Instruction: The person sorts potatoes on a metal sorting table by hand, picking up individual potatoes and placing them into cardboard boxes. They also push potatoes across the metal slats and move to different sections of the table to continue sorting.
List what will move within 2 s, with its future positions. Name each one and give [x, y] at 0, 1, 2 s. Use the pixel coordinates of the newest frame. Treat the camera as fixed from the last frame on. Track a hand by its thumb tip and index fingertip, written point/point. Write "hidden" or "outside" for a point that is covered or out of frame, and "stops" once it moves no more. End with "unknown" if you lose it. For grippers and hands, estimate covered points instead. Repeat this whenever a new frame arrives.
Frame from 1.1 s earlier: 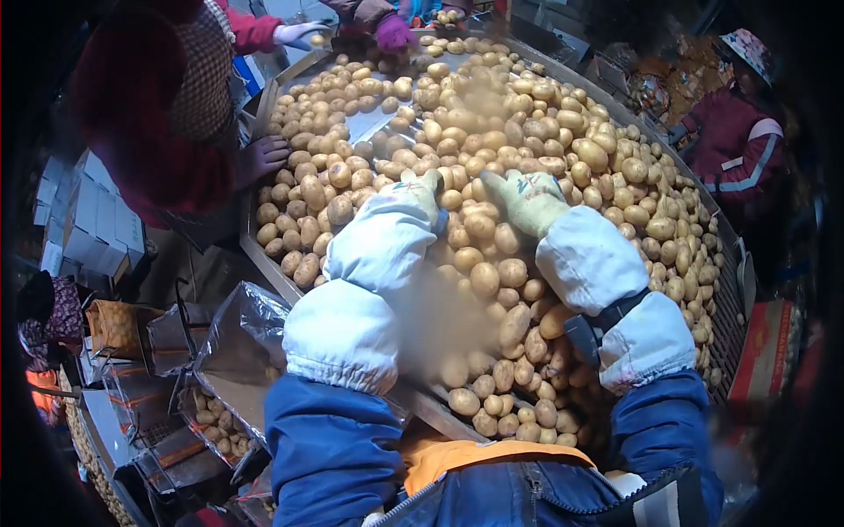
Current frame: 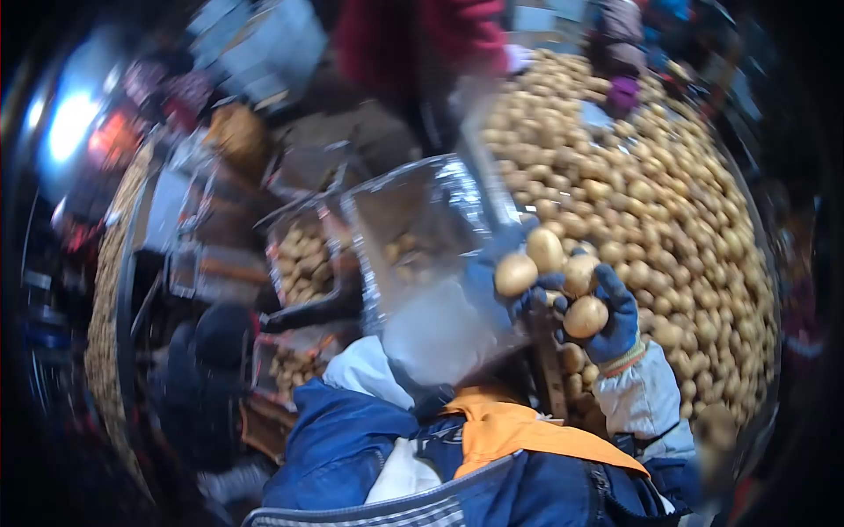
left hand: [518, 250]/[526, 220] [432, 289]/[432, 268] [611, 204]/[628, 177]
right hand: [612, 269]/[578, 255] [612, 286]/[633, 254] [620, 252]/[628, 227]

